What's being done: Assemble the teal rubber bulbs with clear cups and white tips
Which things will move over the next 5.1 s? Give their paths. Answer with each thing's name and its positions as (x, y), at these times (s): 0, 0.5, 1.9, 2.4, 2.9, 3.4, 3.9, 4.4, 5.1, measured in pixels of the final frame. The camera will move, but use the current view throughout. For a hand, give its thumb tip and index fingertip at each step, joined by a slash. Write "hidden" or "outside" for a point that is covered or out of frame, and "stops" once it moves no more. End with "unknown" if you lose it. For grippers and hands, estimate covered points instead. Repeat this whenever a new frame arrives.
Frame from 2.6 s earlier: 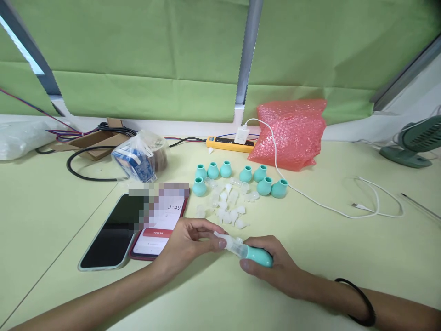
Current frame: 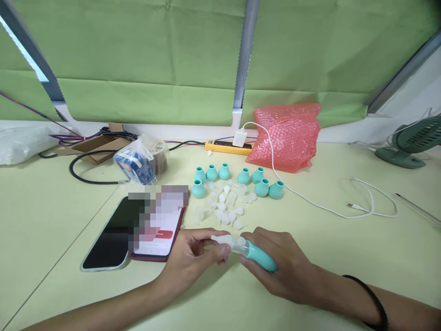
teal rubber bulb with clear cup: (260, 257) (259, 258) hidden (268, 182) (270, 180) stops
white pointed tip: (222, 240) (221, 241) hidden (278, 168) stops
left hand: (230, 249)/(233, 238) (229, 248)/(230, 269) unknown
right hand: (246, 260)/(241, 249) (240, 263)/(250, 270) unknown

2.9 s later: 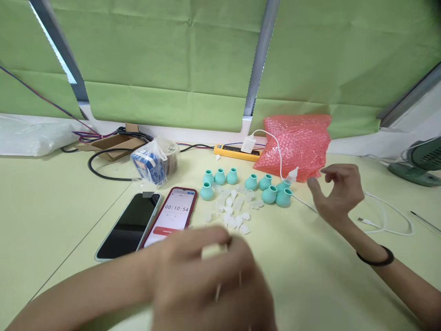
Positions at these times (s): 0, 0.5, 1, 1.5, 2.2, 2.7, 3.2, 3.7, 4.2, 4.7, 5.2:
clear plastic cup: hidden hidden hidden hidden hidden (242, 216) (273, 237) (284, 250) (292, 251) (287, 250) (285, 250)
right hand: (304, 182)/(315, 175) (247, 235)/(237, 226) (253, 229)/(247, 225) (253, 228)/(244, 219) (245, 209)/(235, 202) (246, 221)/(241, 214) (276, 251)/(276, 235) (286, 265)/(286, 240) (293, 266)/(299, 239) (288, 265)/(297, 239) (283, 263)/(289, 234)

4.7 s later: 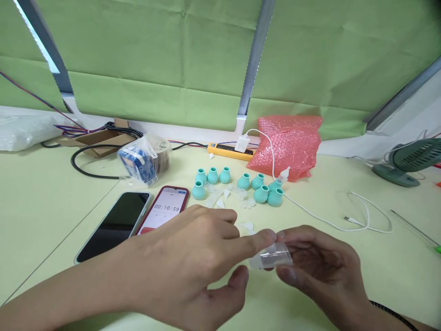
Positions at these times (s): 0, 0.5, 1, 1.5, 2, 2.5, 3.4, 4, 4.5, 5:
teal rubber bulb: (261, 194) (261, 194) (261, 194) (261, 194) (261, 194) (261, 194) (261, 194) (263, 195) (275, 213) (286, 233)
clear plastic cup: (272, 257) (269, 256) (270, 256) (262, 257) (260, 259) (258, 255) (233, 187) (239, 196) (239, 198) (257, 213)
left hand: (241, 269)/(278, 242) (233, 266)/(269, 252) (250, 263)/(276, 255) (277, 289)/(281, 268) (275, 294)/(283, 268) (265, 279)/(274, 262) (243, 193)/(252, 183) (254, 205)/(256, 194) (254, 203)/(245, 197) (264, 226)/(258, 203)
right hand: (273, 273)/(282, 245) (268, 270)/(274, 239) (277, 274)/(282, 246) (284, 266)/(277, 276) (289, 267)/(275, 284) (282, 263)/(273, 271) (266, 195)/(264, 183) (268, 197)/(274, 191) (269, 206)/(272, 200) (259, 233)/(264, 222)

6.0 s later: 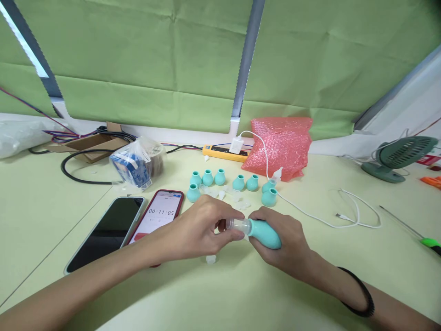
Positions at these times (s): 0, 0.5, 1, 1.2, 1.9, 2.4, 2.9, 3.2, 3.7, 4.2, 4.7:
teal rubber bulb: (265, 234) (263, 238) (262, 229) (257, 226) (260, 233) (265, 234) (269, 238) (273, 242) (274, 244) (274, 246) (266, 237)
clear plastic cup: (238, 225) (240, 231) (252, 208) (253, 205) (245, 219) (248, 211) (249, 214) (251, 217) (253, 217) (254, 219) (243, 224)
white pointed tip: hidden hidden hidden (208, 214) (227, 200) (237, 196) (236, 198) (239, 201) (241, 201) (241, 204) (229, 211)
left hand: (245, 234)/(248, 230) (241, 238)/(246, 236) (227, 204)/(233, 192) (209, 218)/(220, 212) (231, 207)/(232, 204) (239, 198)/(242, 194) (240, 202)/(241, 198) (242, 206)/(246, 200) (245, 209)/(249, 207) (245, 211)/(253, 207) (243, 215)/(245, 210)
right hand: (256, 231)/(251, 224) (246, 243)/(247, 233) (253, 222)/(250, 216) (253, 223)/(250, 214) (250, 230)/(245, 228) (253, 225)/(249, 229) (254, 227)/(254, 239) (257, 231)/(256, 241) (257, 231)/(254, 241) (256, 232)/(255, 243) (247, 234)/(247, 227)

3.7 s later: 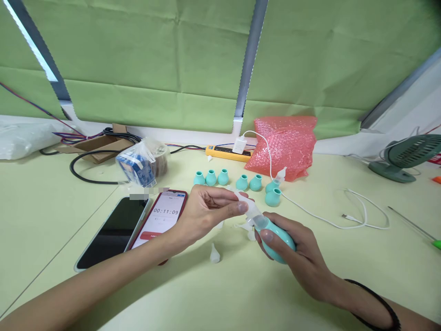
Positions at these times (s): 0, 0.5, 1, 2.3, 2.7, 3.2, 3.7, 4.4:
teal rubber bulb: (278, 243) (278, 245) (269, 236) (272, 241) (309, 208) (292, 197) stops
clear plastic cup: (257, 217) (257, 220) (246, 224) (258, 225) (302, 186) (299, 187) (293, 186) hidden
white pointed tip: (245, 201) (244, 205) (233, 211) (249, 215) (298, 173) (305, 180) (297, 179) (300, 182)
left hand: (249, 209)/(253, 207) (249, 211)/(256, 207) (247, 215)/(249, 210) (257, 228)/(258, 205) (204, 281)/(224, 258) (210, 255)/(220, 254) (212, 258)/(220, 257) (207, 243)/(226, 247)
right hand: (261, 230)/(258, 240) (260, 232)/(259, 242) (251, 234)/(250, 226) (261, 234)/(260, 226) (299, 194)/(297, 161) (296, 191)/(301, 183) (289, 187)/(293, 182) (289, 181)/(292, 165)

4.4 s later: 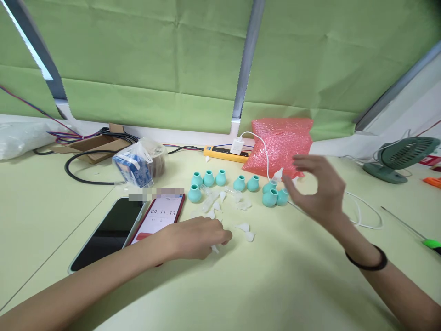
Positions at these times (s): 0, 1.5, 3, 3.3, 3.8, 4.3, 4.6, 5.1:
white pointed tip: (216, 247) (227, 235) stops
clear plastic cup: hidden (238, 211) (253, 226) (249, 228) (249, 228) (251, 222) (250, 227) (246, 228)
left hand: (204, 243)/(222, 246) (232, 219)/(228, 219) (239, 232)/(245, 219) (246, 232)/(241, 222) (247, 234)/(241, 226) (246, 224)/(251, 218) (242, 235)/(255, 219) (247, 234)/(246, 229)
right hand: (284, 180)/(288, 165) (242, 216)/(239, 210) (255, 217)/(253, 228) (254, 215)/(248, 226) (254, 232)/(250, 226) (256, 229)/(255, 220) (257, 240)/(256, 224) (254, 243)/(250, 231)

